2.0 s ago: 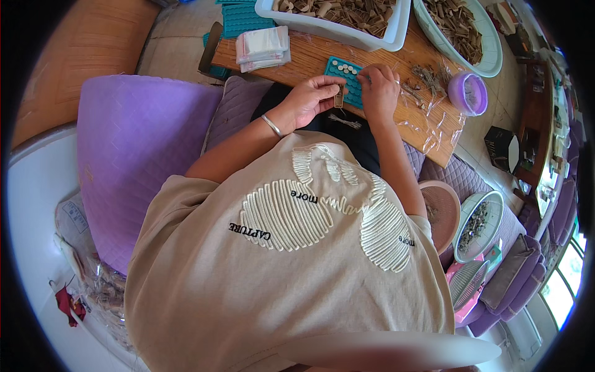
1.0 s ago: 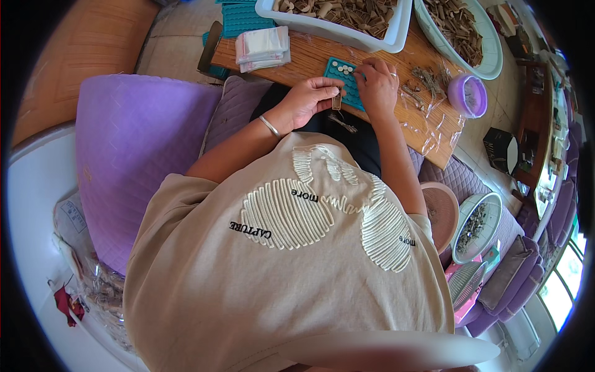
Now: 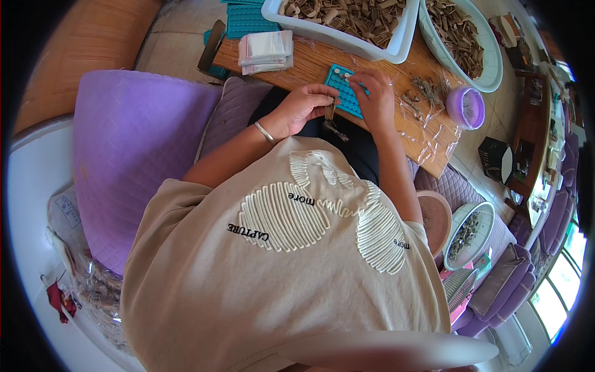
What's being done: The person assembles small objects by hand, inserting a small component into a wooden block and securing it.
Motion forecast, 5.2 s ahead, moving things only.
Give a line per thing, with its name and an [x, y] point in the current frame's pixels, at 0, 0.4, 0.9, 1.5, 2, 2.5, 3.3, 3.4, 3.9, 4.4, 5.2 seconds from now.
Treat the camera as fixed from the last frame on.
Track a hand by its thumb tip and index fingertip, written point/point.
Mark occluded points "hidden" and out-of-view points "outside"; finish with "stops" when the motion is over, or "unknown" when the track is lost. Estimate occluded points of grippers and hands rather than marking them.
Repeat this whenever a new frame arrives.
brown cork-shaped casing: [330, 109] [333, 105] [334, 110] [335, 144] [353, 106] [354, 79] [374, 105] [377, 115] [376, 127] [369, 116] [356, 126]
LED wire light string: [336, 131] [340, 128] [338, 131] [344, 163] [360, 130] [360, 99] hidden hidden hidden [366, 142] [353, 155]
brown casing cover: hidden hidden hidden hidden hidden [467, 38] [375, 107] [379, 116] [377, 127] [370, 117] [357, 126]
left hand: [330, 99]/[336, 95] [332, 96]/[337, 91] [334, 100]/[340, 95] [339, 140]/[344, 135] [353, 99]/[358, 95] [346, 67]/[349, 60] [375, 110]/[378, 89] [375, 122]/[380, 102] [373, 131]/[376, 120] [367, 106]/[378, 103] [354, 115]/[366, 110]
right hand: [349, 88]/[348, 83] [353, 82]/[351, 77] [346, 100]/[348, 95] [344, 142]/[352, 136] [458, 49]/[461, 45] [455, 42]/[461, 42] [369, 121]/[380, 108] [372, 126]/[383, 113] [378, 140]/[386, 131] [463, 107]/[461, 102] [458, 103]/[456, 96]

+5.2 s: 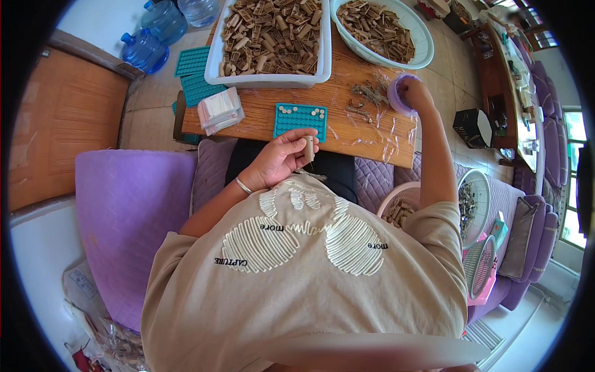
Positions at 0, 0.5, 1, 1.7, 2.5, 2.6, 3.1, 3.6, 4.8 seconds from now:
brown cork-shaped casing: [309, 149] [315, 150] [322, 142] [323, 148] [333, 138] [348, 143] hidden hidden hidden
LED wire light string: [314, 175] [315, 179] [324, 172] [322, 178] [328, 166] hidden hidden hidden hidden
brown casing cover: [310, 149] [316, 150] [323, 142] [324, 148] [334, 138] [348, 143] hidden hidden hidden
small clear plastic tab: hidden [418, 95] [332, 132] [330, 139] hidden hidden hidden hidden hidden
left hand: [303, 139]/[314, 132] [309, 142]/[319, 135] [317, 134]/[329, 126] [318, 139]/[328, 134] [333, 138]/[332, 131] [340, 139]/[336, 125] [262, 61]/[265, 52] [258, 60]/[264, 56] [296, 153]/[302, 142]
right hand: [405, 91]/[401, 86] [422, 91]/[420, 87] [343, 135]/[340, 128] [336, 146]/[336, 137] [331, 151]/[344, 125] [345, 158]/[359, 132] [412, 210]/[413, 203] [381, 118]/[376, 111] [359, 96]/[356, 98]

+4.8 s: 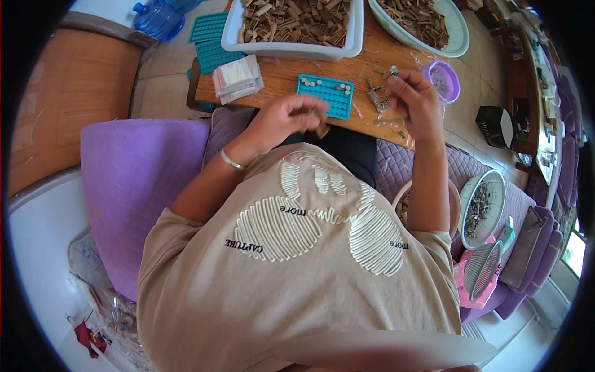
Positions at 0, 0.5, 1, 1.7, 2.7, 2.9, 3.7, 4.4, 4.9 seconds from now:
brown cork-shaped casing: [320, 125] [344, 106] [350, 121] [340, 112] [334, 115] [334, 116] [304, 108] [305, 114] [301, 113]
LED wire light string: [381, 91] [355, 143] [349, 106] hidden hidden hidden [314, 129] [310, 133] [306, 134]
left hand: [318, 131]/[326, 119] [344, 115]/[342, 96] [346, 115]/[346, 100] [341, 121]/[342, 101] [330, 115]/[335, 101] [328, 114]/[331, 99] [297, 102]/[303, 93] [302, 104]/[305, 98] [298, 104]/[301, 98]
right hand: [391, 78]/[388, 79] [366, 114]/[365, 111] [356, 112]/[358, 107] [349, 120]/[352, 118] [343, 129]/[343, 113] [345, 129]/[349, 117] [327, 84]/[325, 79] [311, 106]/[312, 101] [316, 88]/[316, 84]

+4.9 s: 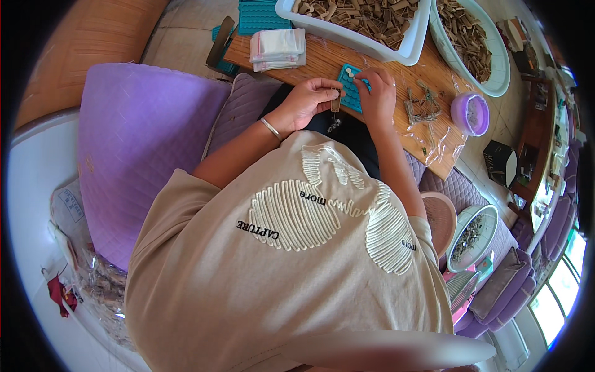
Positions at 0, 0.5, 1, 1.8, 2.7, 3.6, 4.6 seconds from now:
brown cork-shaped casing: [336, 101] [332, 102] [333, 100] [361, 117] [374, 95] [377, 103] [385, 109]
LED wire light string: [334, 124] [331, 125] [331, 121] [364, 136] [375, 125] hidden [377, 132]
brown casing cover: hidden hidden hidden hidden [441, 76] [379, 105] [386, 109]
left hand: [336, 92]/[340, 87] [334, 92]/[338, 88] [333, 90]/[340, 85] [362, 109]/[368, 105] [372, 85]/[376, 79] [377, 105]/[380, 86] [384, 99]/[392, 95]
right hand: [357, 82]/[359, 77] [351, 86]/[353, 81] [348, 87]/[352, 84] [449, 75]/[456, 72] [447, 87]/[450, 87] [376, 116]/[386, 107] [474, 116]/[478, 110]

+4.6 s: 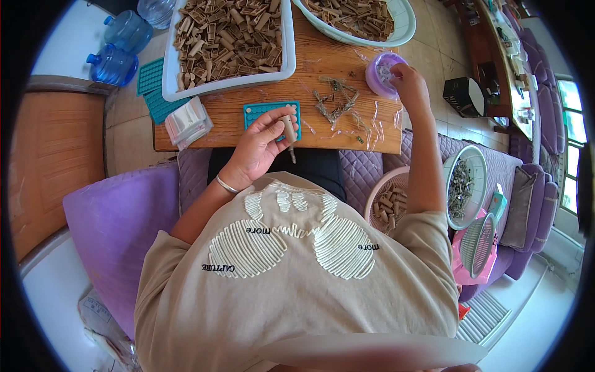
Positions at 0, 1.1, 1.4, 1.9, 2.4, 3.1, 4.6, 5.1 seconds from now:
brown cork-shaped casing: [288, 129] [284, 150] [282, 151] [287, 151] [291, 156] [293, 155] hidden hidden
LED wire light string: [292, 154] [287, 182] [282, 182] [284, 182] [285, 186] [288, 182] hidden hidden
brown casing cover: [289, 129] [285, 149] [282, 151] [287, 151] [291, 156] [293, 155] hidden hidden
left hand: [281, 123]/[290, 112] [273, 144]/[285, 131] [271, 144]/[283, 132] [276, 142]/[286, 133] [283, 147]/[292, 139] [285, 146]/[291, 139] [221, 59]/[223, 55] [239, 121]/[247, 114]
right hand: [394, 75]/[394, 67] [301, 139]/[302, 131] [300, 139]/[301, 132] [296, 142]/[297, 133] [300, 145]/[301, 142] [300, 144]/[302, 140] [411, 189]/[417, 178] [370, 127]/[361, 122]

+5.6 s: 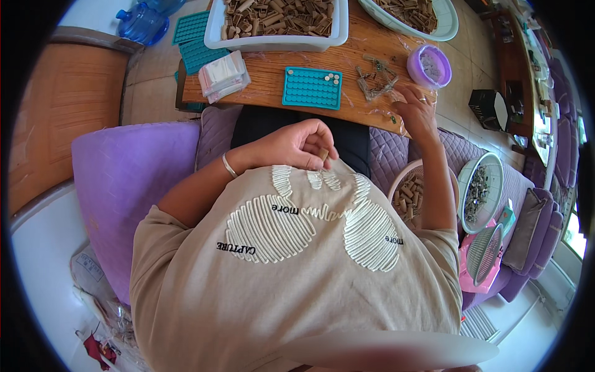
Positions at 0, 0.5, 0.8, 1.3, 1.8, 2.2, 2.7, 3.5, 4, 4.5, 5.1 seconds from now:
brown cork-shaped casing: [323, 155] [339, 107] [333, 112] [331, 117] [330, 117] [325, 108] [330, 115] [322, 113] [310, 111] [307, 105] [278, 98]
LED wire light string: [390, 114] [358, 124] [359, 142] [343, 131] [338, 132] [332, 139] [327, 136] [323, 130] [314, 129] [303, 131] hidden
left hand: [322, 165]/[328, 147] [341, 114]/[353, 99] [334, 115]/[344, 109] [334, 114]/[336, 101] [329, 116]/[329, 102] [327, 119]/[333, 96] [323, 119]/[333, 99] [314, 106]/[317, 96] [305, 104]/[307, 96] [294, 99]/[299, 89] [271, 91]/[278, 82]
right hand: [403, 108]/[400, 103] [362, 117]/[358, 112] [348, 113]/[344, 115] [348, 115]/[350, 112] [343, 121]/[346, 116] [335, 123]/[337, 119] [332, 126]/[333, 113] [335, 125]/[338, 114] [324, 124]/[318, 114] [320, 115]/[323, 104] [299, 72]/[297, 66]

